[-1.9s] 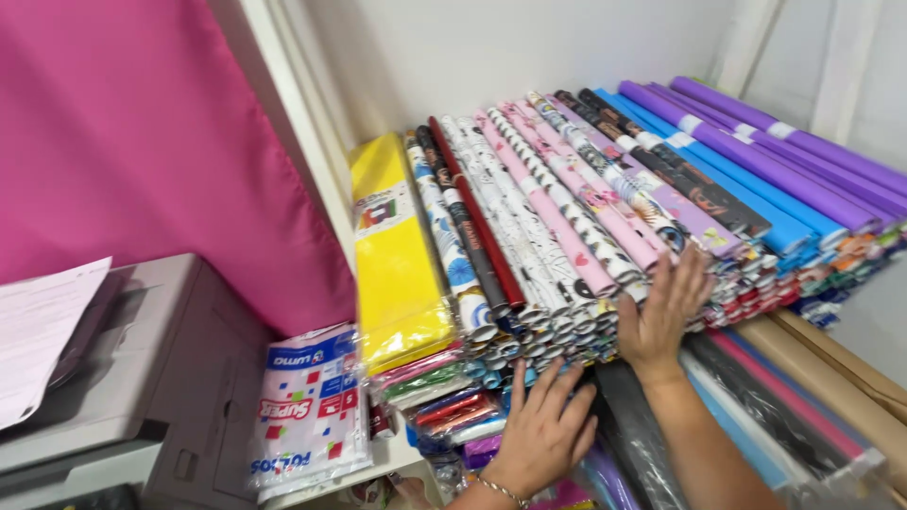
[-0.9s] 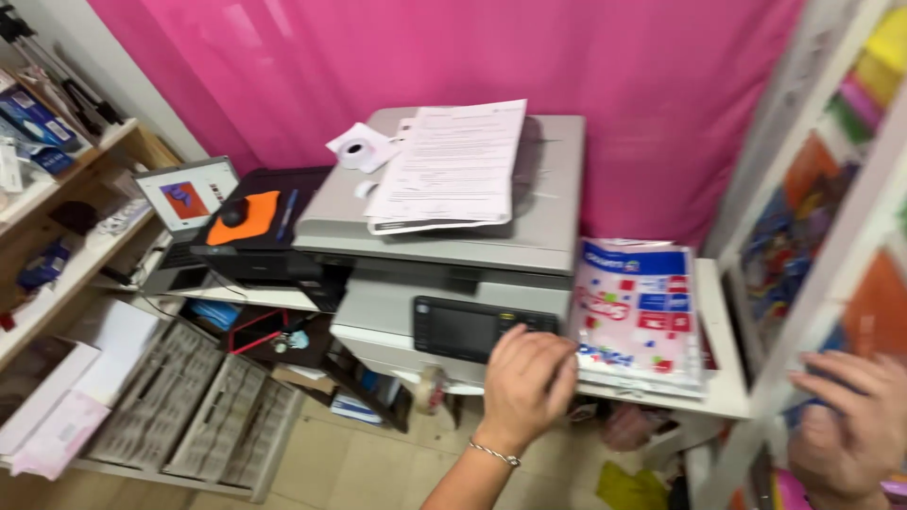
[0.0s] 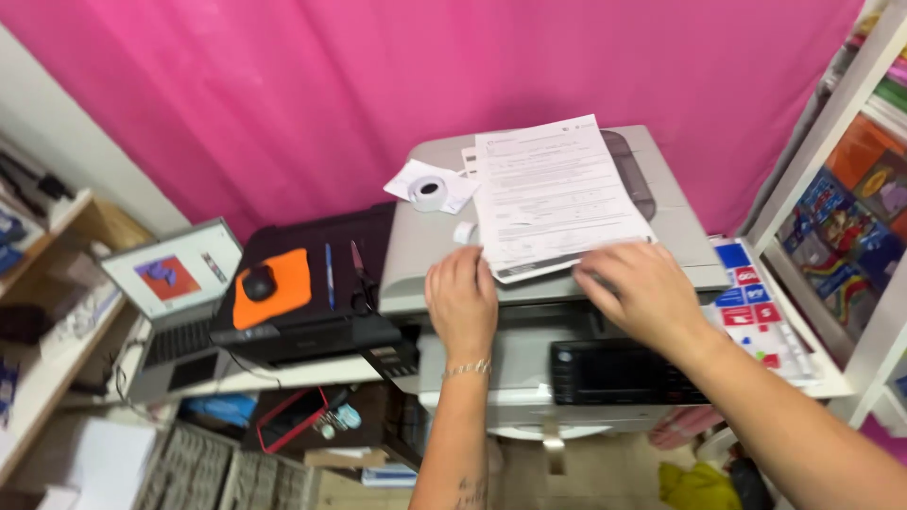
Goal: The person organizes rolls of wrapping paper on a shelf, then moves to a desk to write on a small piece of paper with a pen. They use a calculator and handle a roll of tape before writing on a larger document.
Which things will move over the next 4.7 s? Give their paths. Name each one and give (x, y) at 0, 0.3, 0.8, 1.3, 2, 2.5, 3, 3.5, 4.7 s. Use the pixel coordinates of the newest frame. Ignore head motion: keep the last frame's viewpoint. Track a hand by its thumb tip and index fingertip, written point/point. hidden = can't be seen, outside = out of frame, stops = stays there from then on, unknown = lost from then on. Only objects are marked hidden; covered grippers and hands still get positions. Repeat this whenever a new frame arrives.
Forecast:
small white paper label: (463, 232) (444, 235) (408, 240) (544, 362) outside outside outside outside hidden
left hand: (485, 264)/(481, 250) (476, 228)/(484, 223) (411, 253)/(393, 234) (529, 381)/(528, 365) outside outside outside outside outside
right hand: (581, 277)/(581, 268) (523, 228)/(522, 231) (489, 231)/(491, 225) (536, 407)/(536, 371) outside outside outside outside outside

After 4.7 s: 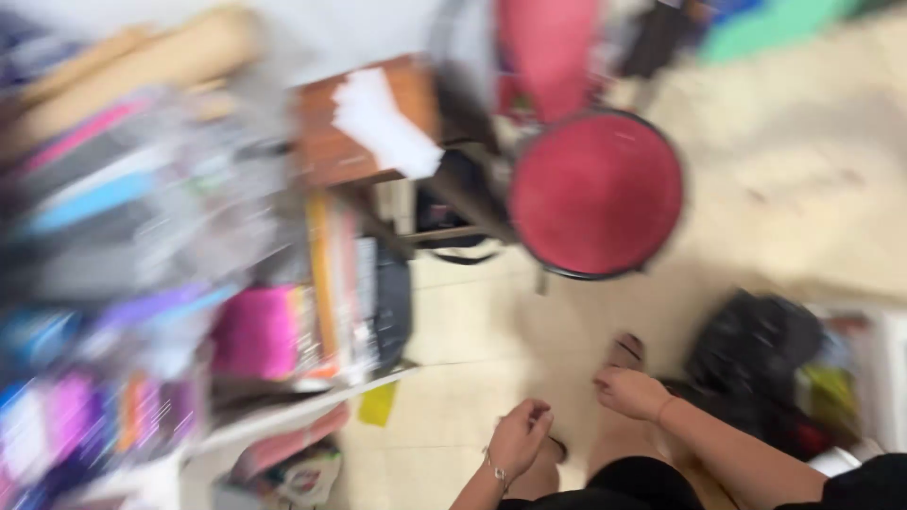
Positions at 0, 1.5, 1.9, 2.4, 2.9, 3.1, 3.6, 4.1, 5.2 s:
left hand: (549, 416)/(547, 409) outside outside outside outside outside outside outside outside
right hand: (595, 394)/(598, 389) outside outside outside outside outside outside outside outside

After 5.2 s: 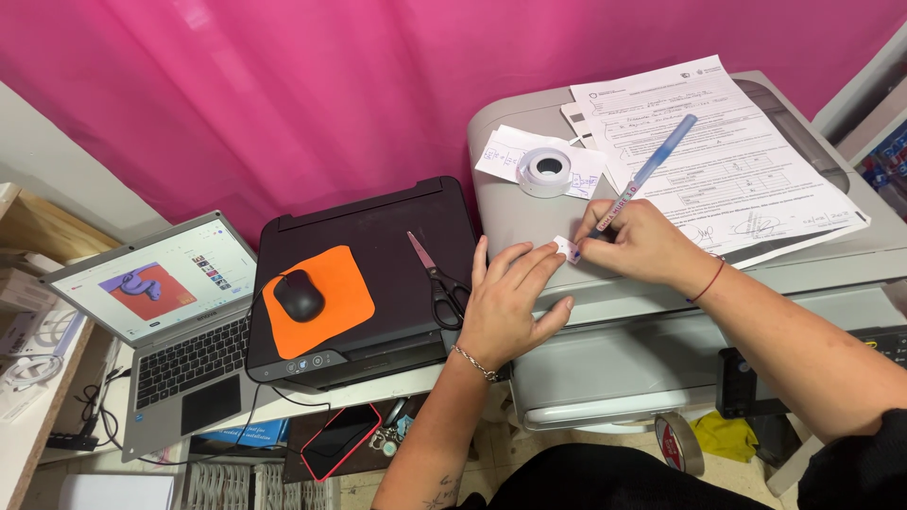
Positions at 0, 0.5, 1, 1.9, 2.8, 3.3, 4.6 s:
blue ballpoint pen: (641, 177) (641, 176) (641, 175) (547, 194) (544, 228) (582, 228) (582, 228)
small white paper label: (565, 249) (566, 250) (566, 251) (567, 282) (592, 277) (659, 316) outside
left hand: (570, 297)/(563, 255) (568, 296)/(562, 255) (568, 298)/(563, 257) (560, 291)/(563, 284) (565, 271)/(552, 232) (654, 330)/(649, 269) outside
right hand: (578, 251)/(578, 246) (578, 248)/(577, 243) (579, 246)/(579, 240) (573, 242)/(608, 241) (606, 298)/(617, 283) (671, 343)/(686, 336) outside

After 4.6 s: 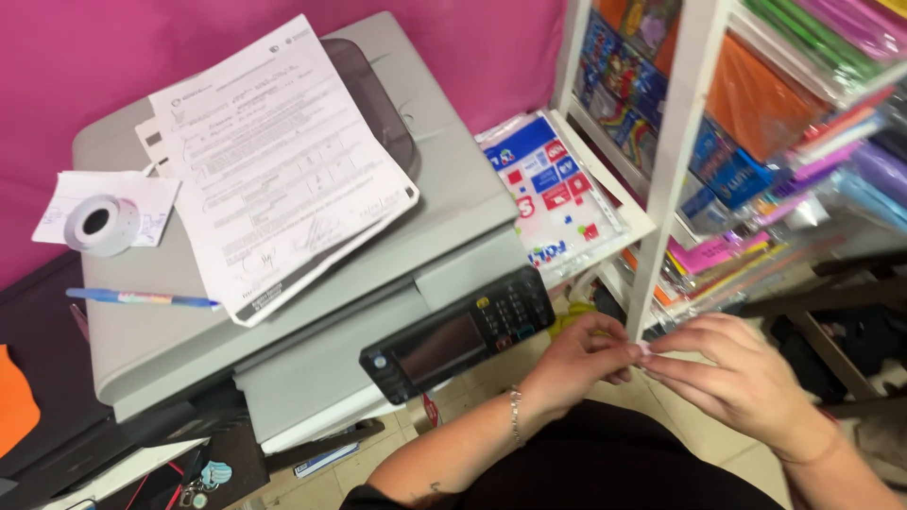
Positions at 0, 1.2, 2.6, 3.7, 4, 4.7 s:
small white paper label: (641, 350) (605, 284) outside outside outside hidden
left hand: (639, 352)/(622, 341) (604, 286)/(592, 285) outside outside outside unknown
right hand: (656, 380)/(646, 359) (533, 195)/(549, 198) (525, 451)/(530, 451) outside outside unknown

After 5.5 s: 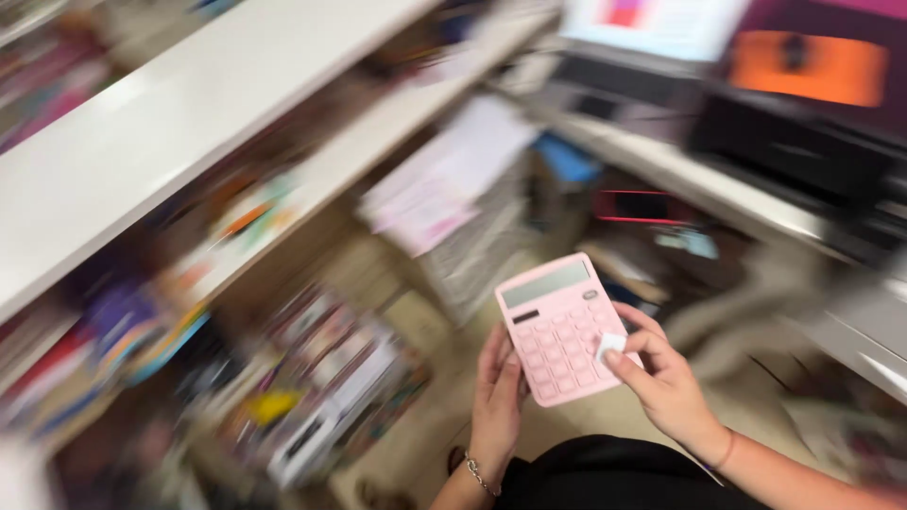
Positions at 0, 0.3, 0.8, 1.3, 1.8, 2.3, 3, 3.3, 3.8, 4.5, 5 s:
pink calculator: (563, 329) (782, 366) (902, 242) outside outside outside outside stops
white roll of label tape: hidden hidden outside outside outside outside outside outside outside (896, 97) (896, 97)
small white paper label: (611, 348) (840, 413) outside outside outside stops
left hand: (516, 360)/(501, 327) (727, 353)/(719, 321) (862, 205)/(861, 191) (879, 119)/(877, 109) outside/(905, 106) outside outside outside outside outside outside
right hand: (613, 357)/(619, 366) (843, 420)/(845, 434) outside outside outside outside outside outside outside outside outside

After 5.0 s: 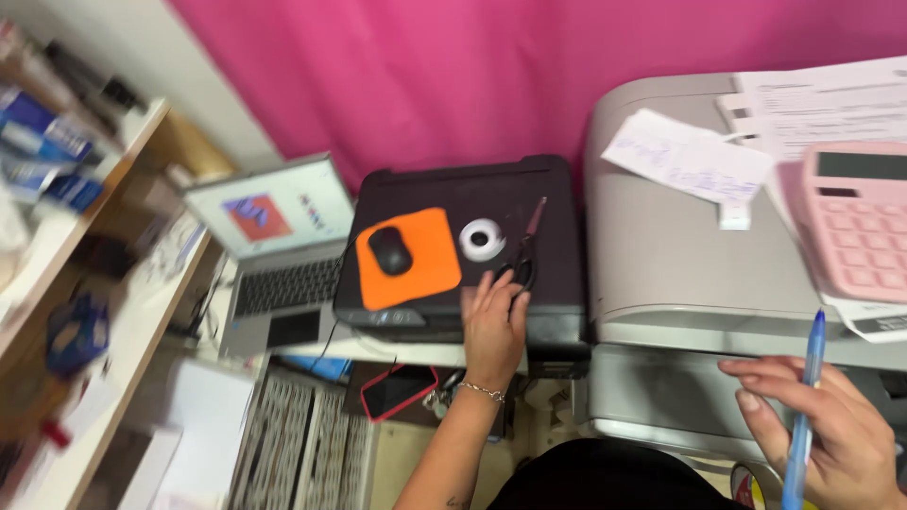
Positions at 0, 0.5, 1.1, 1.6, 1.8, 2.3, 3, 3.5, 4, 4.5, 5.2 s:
blue ballpoint pen: (804, 411) (663, 452) outside outside outside outside outside outside outside outside outside
black-handled scissors: (526, 248) (471, 408) outside outside outside outside outside outside outside outside hidden
left hand: (525, 298)/(521, 291) (457, 463)/(452, 449) outside outside outside outside outside outside outside outside outside
right hand: (741, 396)/(747, 386) (625, 467)/(619, 454) outside outside outside outside outside outside outside outside outside

